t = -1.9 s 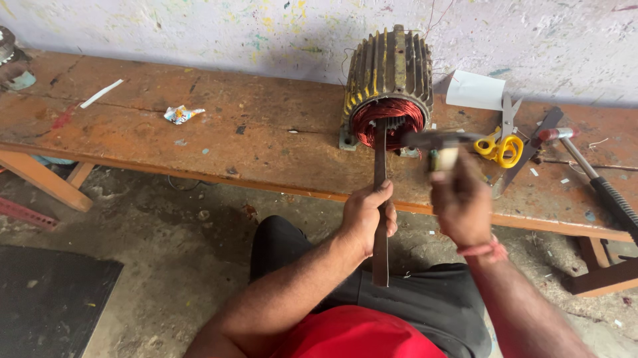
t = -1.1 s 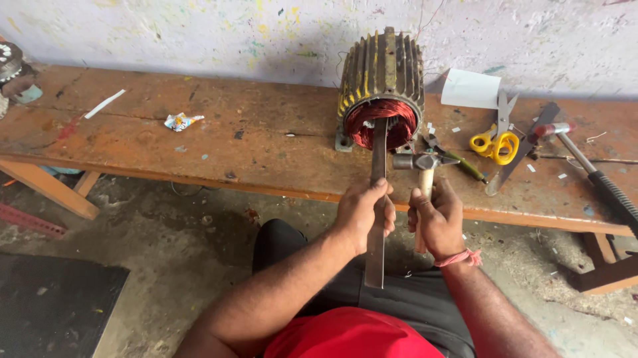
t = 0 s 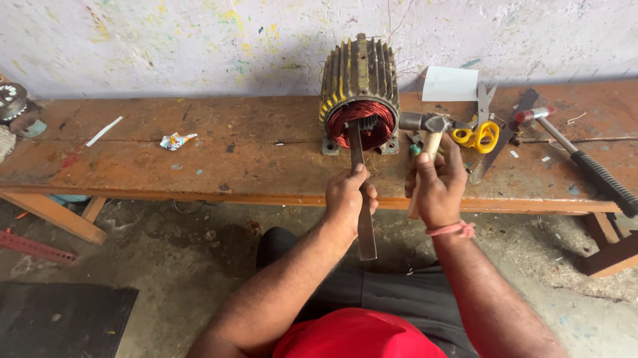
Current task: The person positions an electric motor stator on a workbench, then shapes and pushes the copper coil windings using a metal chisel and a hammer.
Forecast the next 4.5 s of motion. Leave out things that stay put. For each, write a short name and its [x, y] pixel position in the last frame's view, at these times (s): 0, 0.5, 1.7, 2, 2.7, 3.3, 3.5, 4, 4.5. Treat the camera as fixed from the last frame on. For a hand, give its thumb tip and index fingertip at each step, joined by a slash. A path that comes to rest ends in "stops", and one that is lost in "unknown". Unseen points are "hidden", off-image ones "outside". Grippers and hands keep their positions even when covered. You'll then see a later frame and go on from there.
long flat metal chisel: [361, 189] [358, 196] [362, 184] [362, 182] [364, 184] [359, 194] [355, 192] [347, 202] [363, 219]
wooden-handled hammer: [431, 145] [396, 156] [410, 157] [406, 158] [427, 152] [431, 151] [406, 152] [396, 165] [426, 151]
left hand: [362, 165]/[369, 176] [362, 176]/[364, 187] [371, 166]/[371, 171] [368, 162]/[371, 167] [367, 165]/[371, 172] [363, 175]/[366, 183] [360, 176]/[363, 185] [354, 193]/[355, 200] [380, 223]/[370, 223]
right hand: [419, 158]/[426, 138] [393, 165]/[400, 138] [400, 163]/[403, 150] [397, 163]/[401, 146] [423, 154]/[419, 149] [415, 154]/[411, 141] [394, 165]/[392, 145] [386, 175]/[393, 160] [415, 153]/[417, 142]

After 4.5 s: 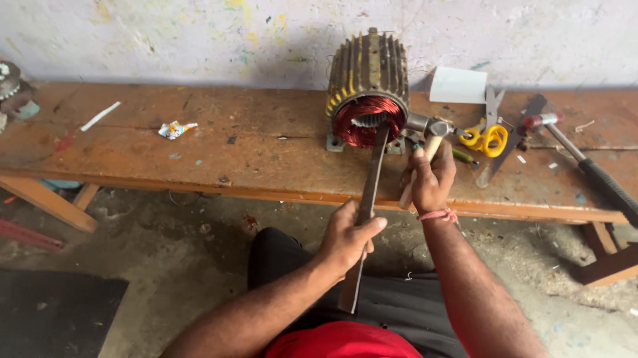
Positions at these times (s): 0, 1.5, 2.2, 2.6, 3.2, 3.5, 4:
long flat metal chisel: [365, 214] [368, 195] [370, 209] [354, 198] [371, 185] [369, 191] [371, 203]
wooden-handled hammer: [431, 147] [384, 122] [386, 127] [431, 68] [385, 68] [361, 102] [361, 128]
left hand: [382, 219]/[372, 218] [373, 171]/[383, 183] [375, 193]/[383, 208] [359, 185]/[375, 194] [378, 160]/[395, 169] [377, 166]/[393, 177] [377, 175]/[391, 190]
right hand: [419, 149]/[422, 139] [406, 136]/[389, 118] [398, 138]/[386, 123] [446, 104]/[448, 80] [413, 87]/[405, 60] [392, 113]/[375, 96] [386, 105]/[358, 88]

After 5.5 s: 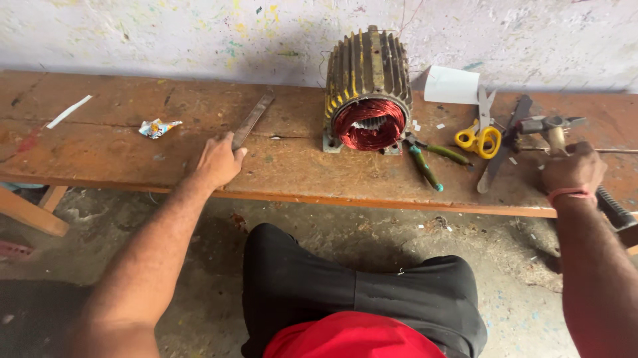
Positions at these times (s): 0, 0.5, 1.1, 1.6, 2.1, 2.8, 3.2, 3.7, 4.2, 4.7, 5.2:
ribbed motor stator with copper windings: [368, 91] [368, 91] [380, 89] [377, 93] [374, 91] [327, 94] [359, 93] [401, 97] [415, 116] [384, 111] [391, 105]
long flat metal chisel: [233, 145] [243, 131] [239, 135] [239, 135] [239, 135] [239, 135] [239, 135] [239, 135] [239, 135] [239, 135] [241, 152]
wooden-handled hammer: [556, 139] [560, 139] [558, 160] stops
green-handled pliers: [429, 156] [429, 156] [429, 156] [468, 147] [478, 157] stops
yellow-handled scissors: [482, 129] [482, 129] [482, 129] [493, 118] [496, 128] stops
left hand: [243, 152]/[232, 136] [259, 131]/[250, 123] [329, 71]/[351, 75] [331, 70]/[350, 81] [331, 71]/[346, 74] [293, 62]/[313, 78] [341, 39]/[336, 62] [402, 37]/[374, 54] [435, 59]/[403, 69] [406, 55]/[378, 51] [275, 145]/[257, 128]
right hand: [557, 147]/[569, 153] [555, 145]/[571, 153] [442, 177]/[455, 157] [470, 158]/[481, 150] [412, 91]/[415, 71] [343, 104]/[371, 81] [443, 93]/[405, 91] outside/[416, 22] [466, 101]/[445, 97] [429, 103]/[416, 99] [433, 158]/[438, 152]

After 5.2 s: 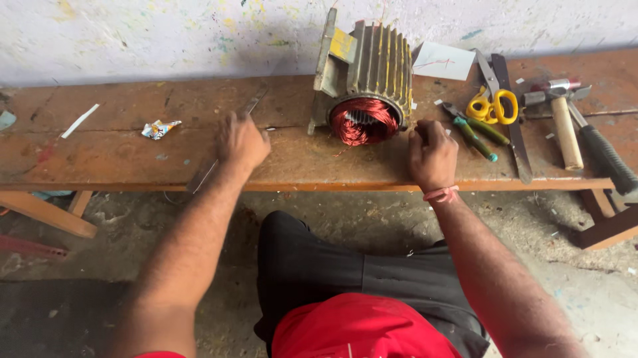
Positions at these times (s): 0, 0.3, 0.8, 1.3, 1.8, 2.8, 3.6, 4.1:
long flat metal chisel: [225, 142] [223, 142] [225, 136] [286, 217] [323, 226] [351, 190] stops
wooden-handled hammer: [564, 124] [564, 124] [564, 124] [564, 124] [557, 110] [490, 188] [416, 187] [401, 163]
left hand: [262, 133]/[244, 117] [250, 144]/[236, 116] [230, 146]/[216, 137] [294, 234]/[295, 228] [324, 238]/[328, 231] [365, 174]/[359, 182] [369, 173]/[364, 181] [369, 179]/[365, 187]
right hand: [416, 131]/[421, 124] [411, 131]/[416, 127] [410, 132]/[414, 132] [423, 134]/[425, 129] [542, 141]/[569, 127] [468, 198]/[464, 197] [410, 201]/[404, 205] [399, 179]/[402, 191]

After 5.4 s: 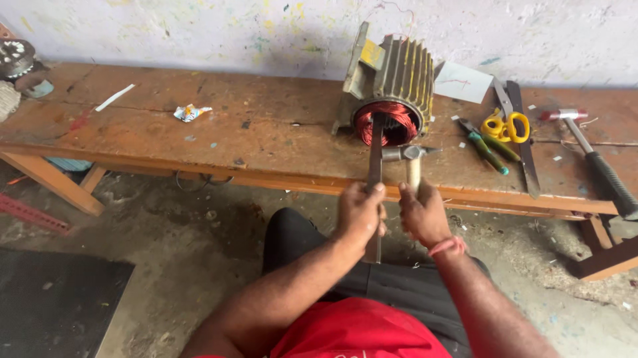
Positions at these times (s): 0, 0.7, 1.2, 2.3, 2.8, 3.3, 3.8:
long flat metal chisel: [374, 189] [361, 193] [371, 188] [368, 185] [370, 192] [365, 183] [373, 185]
wooden-handled hammer: [413, 171] [422, 163] [428, 184] [410, 157] [412, 164] [430, 153] [436, 153]
left hand: [378, 187]/[375, 197] [370, 198]/[363, 206] [383, 186]/[380, 192] [375, 182]/[373, 192] [372, 188]/[372, 198] [371, 177]/[369, 191] [380, 183]/[379, 193]
right hand: [415, 177]/[414, 188] [402, 181]/[405, 192] [418, 195]/[415, 207] [411, 168]/[417, 180] [414, 169]/[416, 180] [408, 168]/[405, 178] [415, 170]/[413, 186]

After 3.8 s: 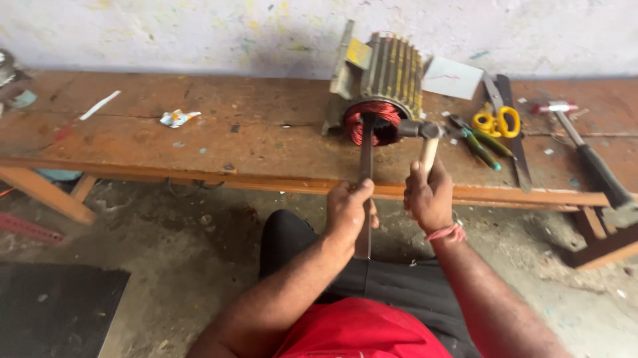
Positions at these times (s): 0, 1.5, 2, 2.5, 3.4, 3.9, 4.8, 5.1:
long flat metal chisel: [365, 186] [369, 181] [356, 186] [356, 197] [368, 177] stops
wooden-handled hammer: [428, 152] [460, 131] [404, 156] [399, 160] [455, 128] [428, 128] [404, 145] [452, 119]
left hand: [372, 184]/[371, 194] [381, 174]/[378, 181] [368, 184]/[366, 194] [368, 202]/[362, 209] [379, 168]/[378, 175] [380, 167]/[379, 176] [382, 168]/[383, 178] [379, 172]/[378, 180]
right hand: [406, 170]/[405, 186] [450, 142]/[444, 149] [400, 170]/[409, 180] [391, 175]/[407, 180] [442, 141]/[440, 145] [415, 143]/[421, 149] [410, 144]/[422, 150] [436, 129]/[439, 134]

